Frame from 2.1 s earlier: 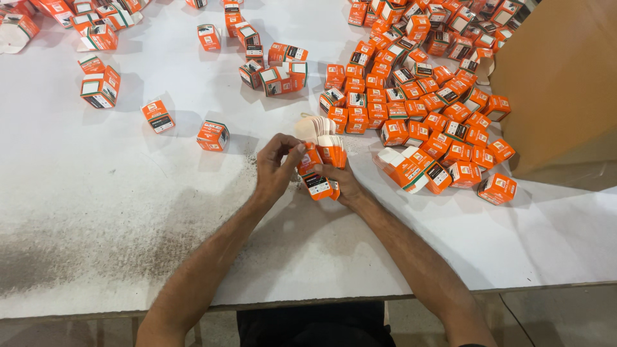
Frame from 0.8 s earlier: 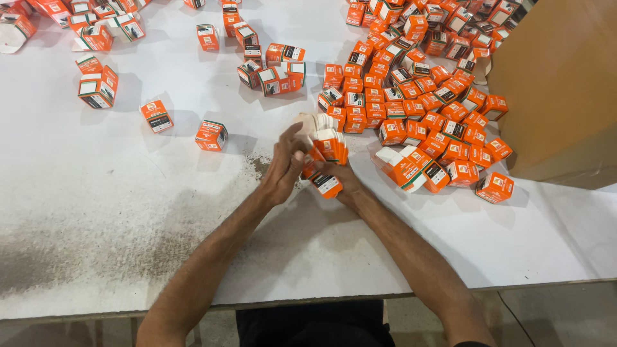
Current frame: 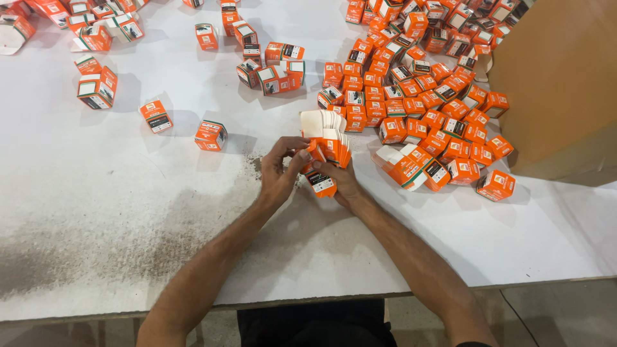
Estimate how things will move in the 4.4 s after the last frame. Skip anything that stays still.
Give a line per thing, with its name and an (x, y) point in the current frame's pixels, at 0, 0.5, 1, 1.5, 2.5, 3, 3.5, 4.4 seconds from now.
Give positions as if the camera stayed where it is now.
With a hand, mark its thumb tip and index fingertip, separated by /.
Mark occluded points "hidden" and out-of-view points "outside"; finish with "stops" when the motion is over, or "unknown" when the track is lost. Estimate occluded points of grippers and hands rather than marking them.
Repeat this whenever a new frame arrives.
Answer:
stack of flat orange cartons: (332, 143) (335, 140) (322, 153) (330, 146) (330, 140) (332, 137) (337, 136) (329, 144)
small orange carton: (317, 173) (313, 158) (151, 67) (124, 55) stops
small orange carton: hidden hidden hidden (309, 175) (311, 167) (313, 164) (268, 151) (63, 57)
left hand: (300, 149)/(303, 145) (308, 151)/(302, 151) (303, 155)/(300, 134) (303, 153)/(299, 130) (299, 146)/(300, 142) (303, 149)/(305, 146) (278, 142)/(264, 136) (301, 152)/(299, 136)
right hand: (314, 164)/(313, 145) (313, 162)/(317, 143) (315, 169)/(309, 147) (315, 167)/(310, 148) (317, 160)/(313, 143) (321, 156)/(317, 139) (312, 162)/(324, 134) (322, 160)/(312, 144)

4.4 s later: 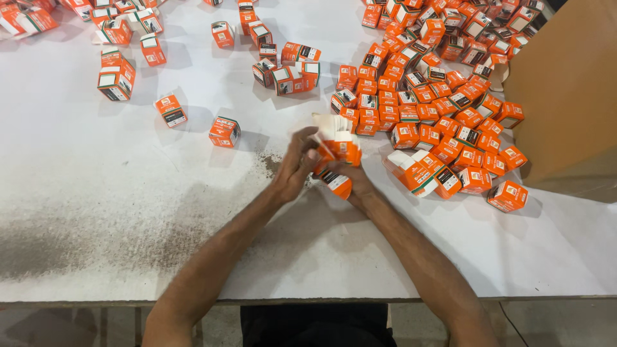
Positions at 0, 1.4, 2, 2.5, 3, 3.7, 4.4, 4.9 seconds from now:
stack of flat orange cartons: (342, 145) (346, 143) (333, 157) (343, 146) (340, 146) (347, 144) (341, 157) (348, 142)
small orange carton: (332, 173) (325, 155) (160, 14) (160, 14) (160, 14) (160, 14) hidden hidden
small orange carton: hidden hidden hidden (329, 174) (318, 160) (326, 154) (111, 45) (111, 45)
left hand: (314, 151)/(313, 136) (314, 147)/(307, 142) (312, 157)/(313, 146) (313, 154)/(308, 129) (305, 148)/(300, 134) (317, 149)/(312, 152) (312, 158)/(309, 152) (315, 147)/(314, 146)
right hand: (334, 160)/(325, 144) (324, 162)/(333, 140) (326, 168)/(320, 153) (327, 164)/(324, 144) (318, 171)/(325, 145) (323, 164)/(332, 141) (333, 162)/(322, 152) (324, 166)/(328, 143)

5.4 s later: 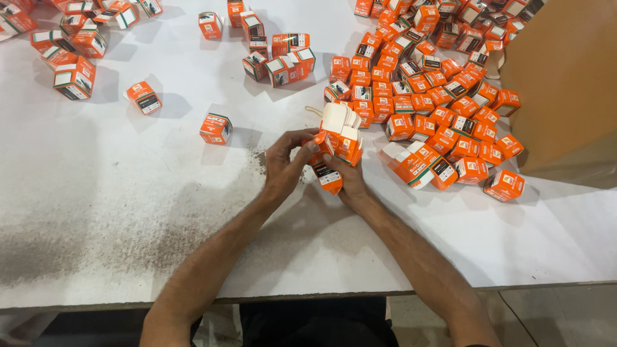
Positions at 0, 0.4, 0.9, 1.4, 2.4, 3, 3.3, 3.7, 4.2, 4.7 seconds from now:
stack of flat orange cartons: (344, 135) (349, 134) (333, 145) (347, 141) (344, 138) (343, 136) (333, 147) (350, 139) (339, 141) (344, 138)
small orange carton: (325, 166) (330, 165) (202, 27) (150, 5) (150, 5) (150, 5) (150, 5) (150, 5) hidden hidden
small orange carton: hidden hidden hidden (333, 162) (323, 165) (314, 144) (133, 66) (102, 50) stops
small orange carton: hidden hidden hidden hidden hidden hidden hidden (334, 161) (321, 154) (325, 165)
left hand: (308, 142)/(310, 136) (316, 147)/(317, 143) (303, 143)/(301, 117) (309, 144)/(307, 131) (308, 140)/(311, 136) (300, 141)/(295, 135) (302, 145)/(294, 118) (308, 149)/(307, 140) (307, 140)/(310, 150) (310, 142)/(311, 138)
right hand: (325, 155)/(324, 140) (328, 152)/(328, 137) (322, 162)/(316, 146) (334, 152)/(320, 144) (327, 158)/(326, 140) (319, 161)/(328, 134) (325, 159)/(319, 142) (337, 151)/(320, 143) (316, 166)/(322, 141) (326, 158)/(325, 141)

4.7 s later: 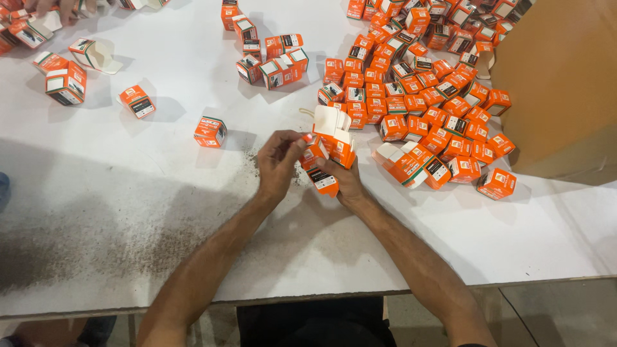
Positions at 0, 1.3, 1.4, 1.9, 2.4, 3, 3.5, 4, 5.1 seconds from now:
stack of flat orange cartons: (337, 140) (332, 161) (337, 151) (342, 144) (344, 138) (338, 141) (340, 141) (337, 142) (330, 148)
small orange carton: (319, 167) (451, 50) stops
small orange carton: hidden (322, 167) (326, 167) (330, 163) (324, 162) (320, 169) (325, 171) (226, 78) hidden
left hand: (304, 144)/(305, 140) (304, 157)/(304, 152) (305, 155)/(302, 151) (301, 151)/(301, 150) (306, 148)/(308, 151) (307, 149)/(310, 141) (307, 148)/(313, 150) (296, 148)/(291, 122) (300, 149)/(294, 135)
right hand: (320, 160)/(319, 142) (318, 157)/(308, 152) (326, 151)/(311, 147) (334, 147)/(315, 144) (316, 162)/(318, 143) (320, 162)/(320, 144) (323, 158)/(322, 144) (323, 160)/(317, 142) (309, 175)/(316, 145)

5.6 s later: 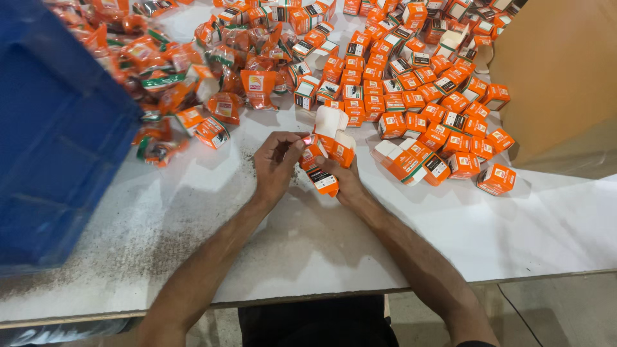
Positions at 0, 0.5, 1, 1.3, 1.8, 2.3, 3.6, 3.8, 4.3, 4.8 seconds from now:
stack of flat orange cartons: (335, 140) (354, 138) (330, 163) (338, 147) (329, 147) (335, 141) (344, 146) (334, 147) (330, 147) (335, 142)
small orange carton: (318, 167) (290, 120) hidden hidden hidden hidden hidden hidden hidden hidden
small orange carton: hidden hidden hidden hidden hidden hidden (329, 164) (321, 174) (313, 159) (323, 173)
left hand: (301, 146)/(302, 141) (294, 144)/(290, 130) (311, 159)/(309, 147) (304, 148)/(301, 136) (299, 142)/(301, 155) (303, 145)/(303, 140) (302, 149)/(301, 142) (303, 151)/(303, 129) (301, 148)/(298, 134) (308, 150)/(312, 147)
right hand: (321, 159)/(320, 143) (325, 154)/(338, 126) (316, 163)/(306, 156) (325, 156)/(315, 146) (308, 168)/(314, 142) (318, 158)/(318, 141) (330, 151)/(315, 146) (318, 162)/(315, 144) (310, 170)/(316, 141) (321, 156)/(319, 143)

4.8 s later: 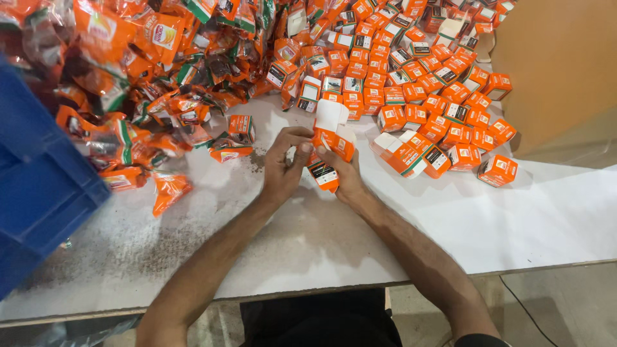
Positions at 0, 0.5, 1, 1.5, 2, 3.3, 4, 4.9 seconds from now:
stack of flat orange cartons: (334, 136) (356, 133) (331, 152) (339, 139) (347, 130) (330, 145) (335, 139) (329, 134)
small orange carton: hidden hidden (321, 163) (318, 161) (320, 196) (316, 171) (316, 166) hidden
left hand: (306, 144)/(309, 141) (288, 138)/(260, 95) (303, 149)/(302, 144) (299, 142)/(298, 132) (323, 160)/(325, 152) (307, 147)/(310, 144) (299, 140)/(305, 142) (304, 148)/(294, 112)
right hand: (319, 150)/(317, 137) (339, 146)/(341, 118) (324, 152)/(306, 146) (312, 156)/(312, 138) (325, 145)/(332, 130) (309, 157)/(307, 149) (319, 145)/(311, 145) (324, 143)/(314, 132)

